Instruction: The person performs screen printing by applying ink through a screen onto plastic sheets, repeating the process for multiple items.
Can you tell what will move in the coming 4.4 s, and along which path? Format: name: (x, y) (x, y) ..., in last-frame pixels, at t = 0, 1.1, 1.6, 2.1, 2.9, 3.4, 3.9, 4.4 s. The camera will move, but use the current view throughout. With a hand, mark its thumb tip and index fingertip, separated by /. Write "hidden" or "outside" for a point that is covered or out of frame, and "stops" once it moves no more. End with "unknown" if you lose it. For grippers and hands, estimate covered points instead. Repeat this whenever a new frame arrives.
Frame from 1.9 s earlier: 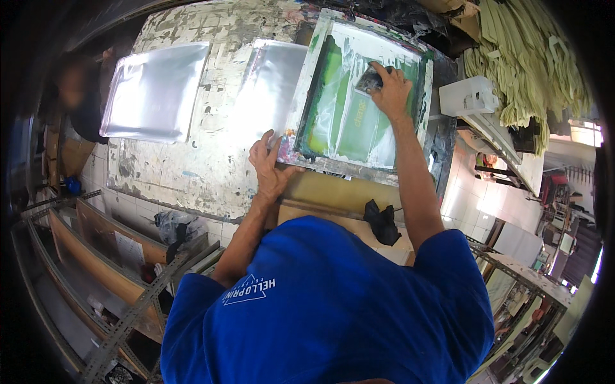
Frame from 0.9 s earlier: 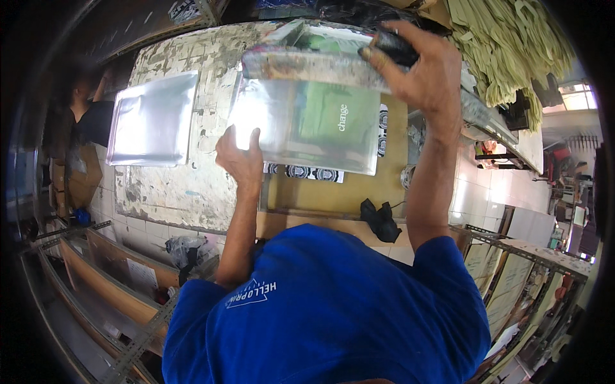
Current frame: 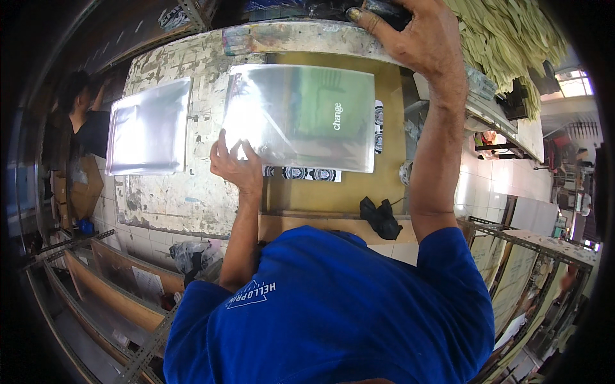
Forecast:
ink-stained screen printing frame: (341, 34) (353, 47) (343, 99) (338, 103) (338, 100) (336, 56) (340, 34) (341, 32)
small dark squeegee: (384, 12) (385, 30) (352, 124) (340, 127) (343, 116) (379, 45) (385, 12) (386, 13)
clear plastic sheet: (300, 117) (193, 131) (169, 134) (169, 134) (169, 134) hidden hidden hidden
clear plastic sheet: hidden (249, 114) (249, 114) (249, 114) (249, 114) (249, 114) (300, 118) (261, 118)
left hand: (243, 140)/(239, 141) (134, 160)/(123, 164) (290, 167)/(265, 138) (294, 180)/(268, 157) (292, 176)/(266, 153) (247, 133)/(230, 125) (250, 147)/(244, 146) (189, 130)/(188, 128)
right hand: (362, 17)/(379, 1) (360, 26)/(378, 14) (347, 129)/(348, 111) (340, 139)/(334, 111) (344, 125)/(340, 108) (353, 58)/(369, 27) (360, 17)/(379, 0) (359, 15)/outside

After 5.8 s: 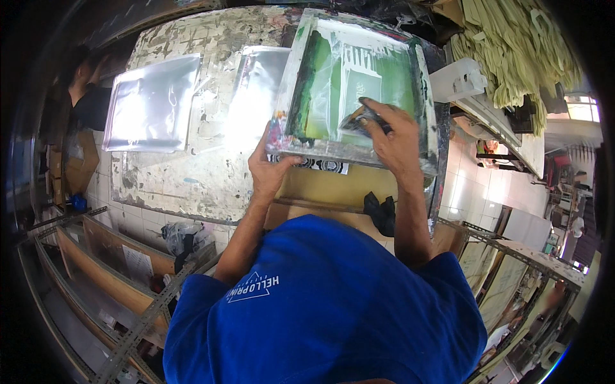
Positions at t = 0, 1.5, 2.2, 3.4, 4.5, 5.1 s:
ink-stained screen printing frame: (356, 91) (357, 90) (401, 21) (396, 8) (399, 8) (384, 17)
clear plastic sheet: (259, 94) (259, 94) (259, 94) (259, 94) (284, 101) (184, 120)
left hand: (302, 158)/(277, 125) (299, 149)/(271, 125) (248, 212)/(234, 201) (248, 136)/(237, 137) (199, 116)/(198, 114) (132, 157)/(135, 159)
right hand: (361, 123)/(363, 104) (355, 138)/(360, 119) outside outside outside outside

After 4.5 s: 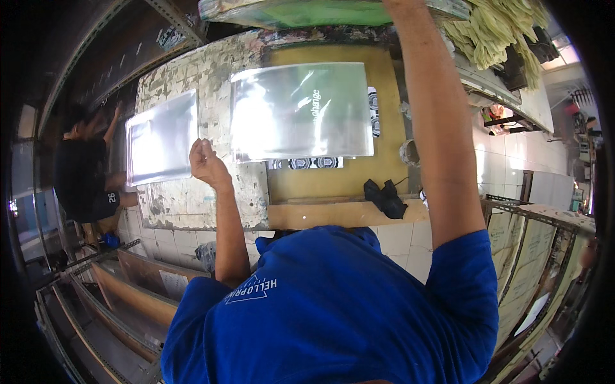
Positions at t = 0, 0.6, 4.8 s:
ink-stained screen printing frame: (332, 10) (323, 22) hidden
clear plastic sheet: (274, 115) (195, 148) (170, 133)
left hand: (205, 143)/(204, 141) (156, 188)/(159, 189) (310, 138)/(299, 97)

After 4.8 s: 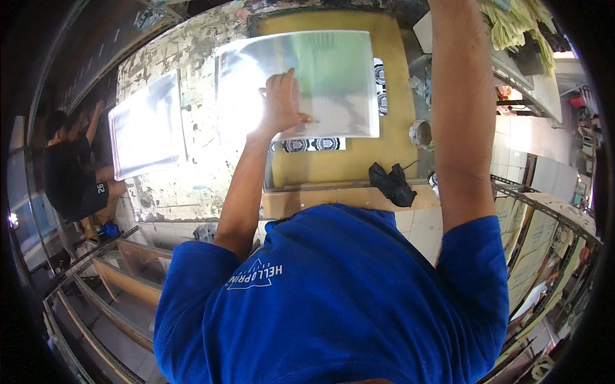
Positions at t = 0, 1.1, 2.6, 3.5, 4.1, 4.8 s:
ink-stained screen printing frame: hidden (333, 67) outside outside (322, 0) (331, 67)
small dark squeegee: hidden (336, 61) hidden hidden outside (332, 113)
clear plastic sheet: (298, 86) (298, 86) (298, 86) (248, 98) (176, 136) (90, 170)
left hand: (306, 116)/(291, 71) (302, 154)/(266, 133) (243, 136)/(235, 139) (165, 140)/(165, 139) (137, 158)/(126, 168) (293, 151)/(267, 134)
right hand: outside (340, 72)/(329, 45) outside outside outside (335, 119)/(323, 95)

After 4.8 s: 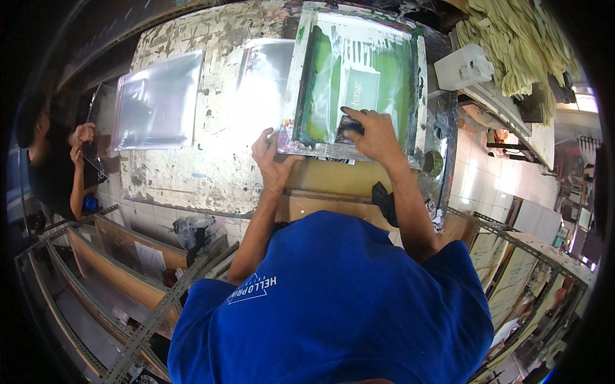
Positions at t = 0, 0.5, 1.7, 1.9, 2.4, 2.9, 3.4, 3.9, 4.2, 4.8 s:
ink-stained screen printing frame: (357, 84) (359, 84) (379, 21) (376, 19) (380, 17) (383, 19) (367, 49) (359, 86) stops
small dark squeegee: (350, 128) (362, 64) (420, 6) (418, 4) (420, 5) (420, 9) (406, 38) (354, 126) (355, 110) (363, 49)
clear plastic sheet: (266, 86) (266, 86) (266, 86) (316, 96) (286, 94) (201, 110) (175, 101) stops
left hand: (302, 156)/(281, 134) (304, 160)/(281, 136) (258, 131)/(244, 129) (259, 129)/(253, 130) (215, 96)/(213, 93) (146, 152)/(139, 155) (226, 100)/(206, 81) (305, 157)/(281, 132) stops
right hand: (351, 133)/(345, 109) (366, 74)/(361, 49) (396, 6)/outside (396, 0)/outside outside outside (385, 48)/(401, 25) (352, 130)/(349, 106) (357, 121)/(350, 93) (365, 57)/(361, 42)

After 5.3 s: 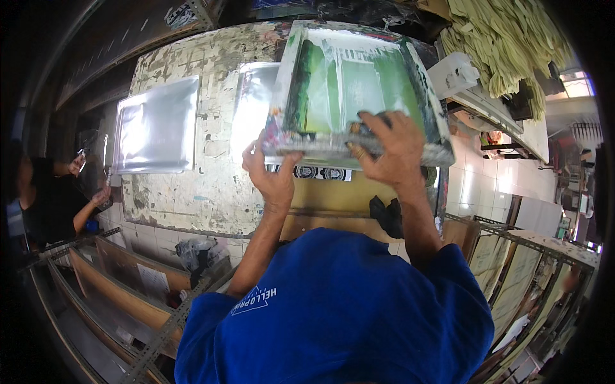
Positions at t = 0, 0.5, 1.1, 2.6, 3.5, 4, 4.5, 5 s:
ink-stained screen printing frame: (356, 92) (363, 37) (360, 32) (352, 98) (350, 102) (352, 100) (358, 55) (362, 23)
small dark squeegee: (366, 128) (403, 17) (402, 16) (363, 121) (355, 65) (355, 122) (392, 37) (403, 11)
clear plastic sheet: (254, 110) (254, 110) (292, 115) (167, 126) stops
left hand: (291, 154)/(262, 131) (255, 154)/(248, 151) (223, 119)/(220, 116) (302, 168)/(276, 139) (303, 179)/(279, 156) (299, 174)/(275, 154) (261, 125)/(243, 110) (261, 154)/(244, 151)
right hand: (358, 140)/(364, 111) (380, 21)/outside (379, 14)/outside (365, 125)/(364, 103) (355, 70)/(351, 51) (354, 132)/(352, 115) (365, 47)/(385, 20) (371, 3)/outside

